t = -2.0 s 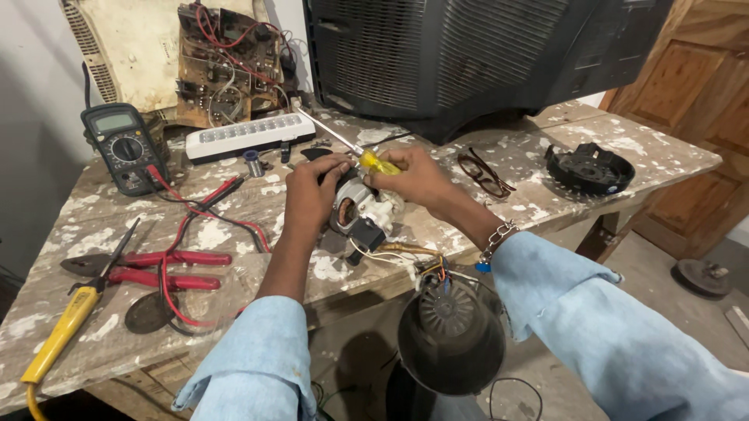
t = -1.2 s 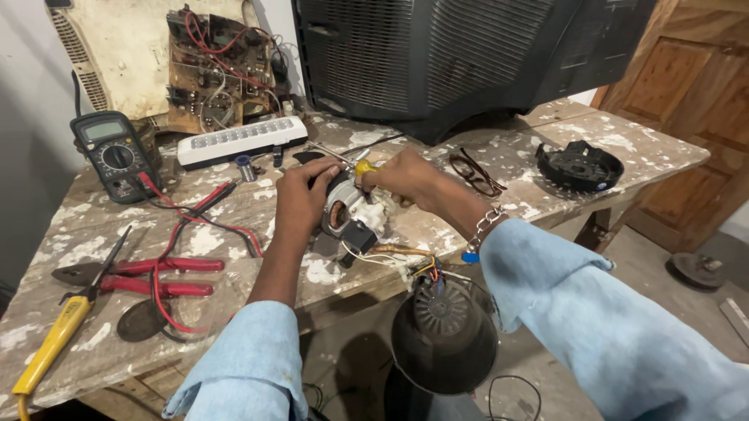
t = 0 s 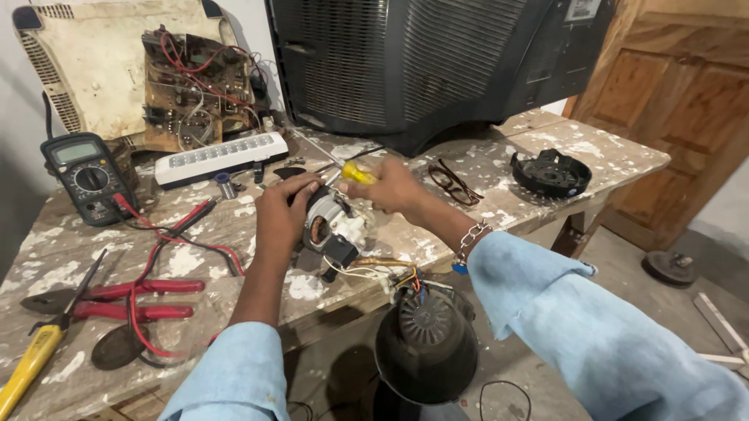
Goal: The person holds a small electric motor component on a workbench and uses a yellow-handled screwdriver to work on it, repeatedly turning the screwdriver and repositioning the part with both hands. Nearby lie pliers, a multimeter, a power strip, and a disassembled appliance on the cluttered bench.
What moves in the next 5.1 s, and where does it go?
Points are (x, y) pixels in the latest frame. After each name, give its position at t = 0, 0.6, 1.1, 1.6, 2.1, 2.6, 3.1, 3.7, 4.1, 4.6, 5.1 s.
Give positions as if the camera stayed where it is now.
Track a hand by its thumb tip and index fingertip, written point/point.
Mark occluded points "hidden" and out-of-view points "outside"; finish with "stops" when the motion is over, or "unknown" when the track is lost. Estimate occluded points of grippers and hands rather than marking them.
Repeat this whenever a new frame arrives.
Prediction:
yellow-handled screwdriver: (348, 171) (329, 185) (342, 173) (344, 180) (332, 182) (351, 169) stops
right hand: (342, 192)/(363, 200) (340, 200)/(351, 186) (339, 199)/(359, 198) (344, 200)/(367, 206) (350, 202)/(360, 193) (351, 195)/(363, 194) (347, 196)/(376, 179) (349, 198)/(363, 195) stops

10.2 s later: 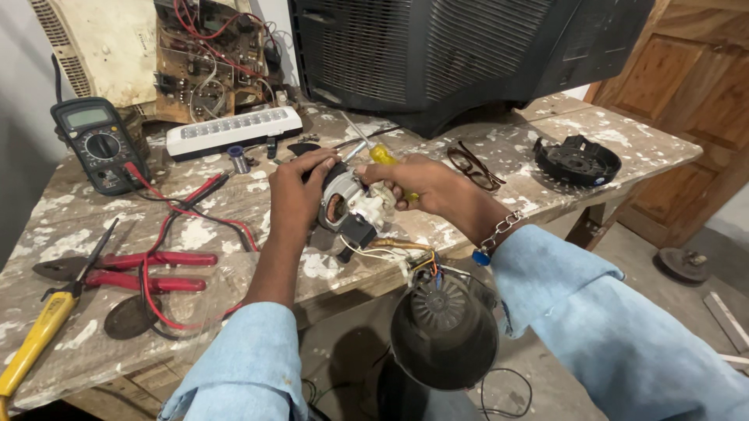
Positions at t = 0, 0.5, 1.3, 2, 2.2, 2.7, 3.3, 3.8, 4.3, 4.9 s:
yellow-handled screwdriver: (378, 153) (375, 153) (387, 150) (385, 148) (385, 149) (384, 149) (376, 153) (363, 150) (362, 152) (354, 153)
left hand: (329, 163)/(332, 154) (327, 162)/(332, 154) (327, 163)/(331, 155) (328, 164)/(331, 154) (329, 163)/(332, 154) (329, 163)/(332, 154) (328, 164)/(332, 154) (327, 164)/(332, 154) (340, 165)/(338, 161) (360, 201)/(321, 159)
right hand: (364, 176)/(377, 185) (362, 181)/(377, 180) (371, 182)/(383, 180) (375, 183)/(380, 183) (376, 183)/(379, 182) (378, 184)/(385, 185) (366, 180)/(387, 187) (367, 175)/(388, 163) (370, 182)/(388, 168) (370, 183)/(384, 167)

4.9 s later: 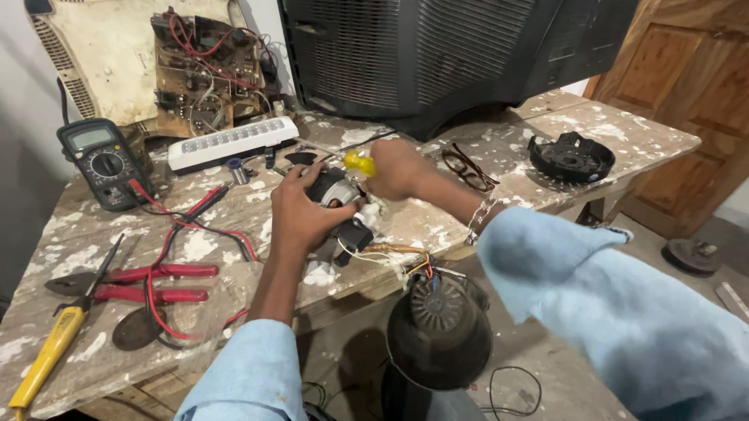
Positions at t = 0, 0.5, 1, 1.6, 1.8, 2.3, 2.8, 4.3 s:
yellow-handled screwdriver: (352, 159) (350, 157) (336, 174) (344, 169) (336, 179) (351, 170) (379, 162) (379, 187)
small electric motor: (343, 205) (341, 204) (342, 208) (342, 205) (342, 208) (345, 205) (349, 202) (342, 220)
left hand: (359, 206)/(320, 166) (356, 207)/(317, 168) (355, 209)/(325, 182) (358, 207)/(320, 171) (359, 205)/(315, 171) (366, 204)/(307, 161) (367, 204)/(322, 161) (344, 218)/(355, 191)
right hand: (369, 187)/(382, 171) (366, 188)/(379, 181) (370, 190)/(373, 181) (362, 189)/(378, 177) (368, 193)/(372, 179) (378, 193)/(386, 186) (378, 196)/(393, 191) (380, 221)/(382, 218)

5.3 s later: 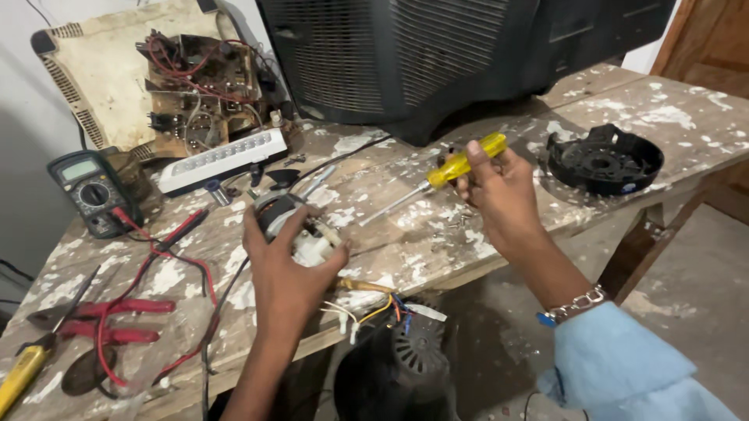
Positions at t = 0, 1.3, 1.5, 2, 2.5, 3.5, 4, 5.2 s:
yellow-handled screwdriver: (435, 179) (396, 257) (401, 256) (409, 251) (408, 250) (364, 224) (396, 243) (377, 218)
small electric motor: (296, 232) (311, 249) (315, 249) (322, 251) (322, 250) (322, 251) (323, 247) (330, 244)
left hand: (345, 248)/(304, 207) (316, 223)/(332, 217) (323, 226)/(334, 221) (329, 223)/(329, 225) (321, 214)/(331, 217) (325, 210)/(325, 211) (325, 209)/(334, 211) (342, 208)/(342, 202)
right hand: (473, 144)/(465, 154) (340, 239)/(350, 239) (345, 241)/(356, 238) (354, 246)/(362, 232) (353, 245)/(362, 230) (350, 228)/(360, 218) (349, 224)/(366, 227) (360, 217)/(382, 215)

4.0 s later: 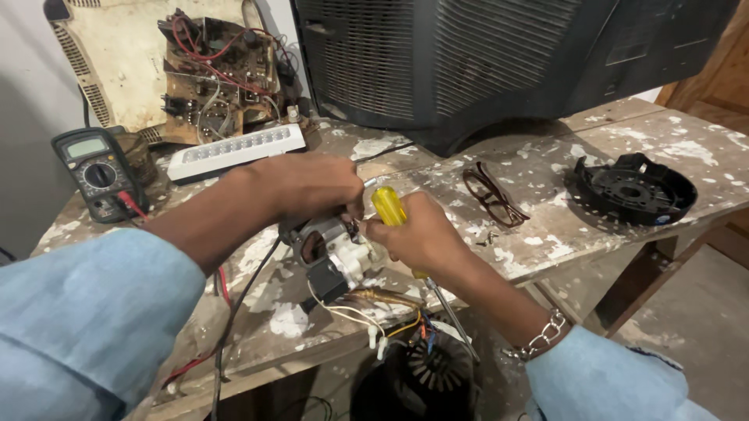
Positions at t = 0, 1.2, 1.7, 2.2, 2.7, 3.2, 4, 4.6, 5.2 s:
yellow-handled screwdriver: (410, 253) (391, 225) (402, 226) (407, 228) (400, 225) (398, 222) (405, 230) (434, 255) (434, 261)
small electric motor: (334, 250) (340, 247) (341, 247) (344, 248) (345, 247) (344, 244) (348, 254) (356, 257) (355, 265)
left hand: (339, 211)/(347, 215) (355, 212)/(356, 206) (347, 205)/(361, 206) (353, 210)/(356, 211) (358, 205)/(361, 203) (360, 207)/(366, 200) (352, 215)/(362, 215) (365, 215)/(381, 219) (361, 227)/(366, 226)
right hand: (363, 230)/(379, 234) (374, 223)/(396, 222) (378, 225)/(391, 235) (376, 223)/(388, 226) (379, 224)/(390, 233) (385, 227)/(407, 222) (387, 236)/(400, 243) (393, 241)/(406, 244) (389, 246)/(397, 249)

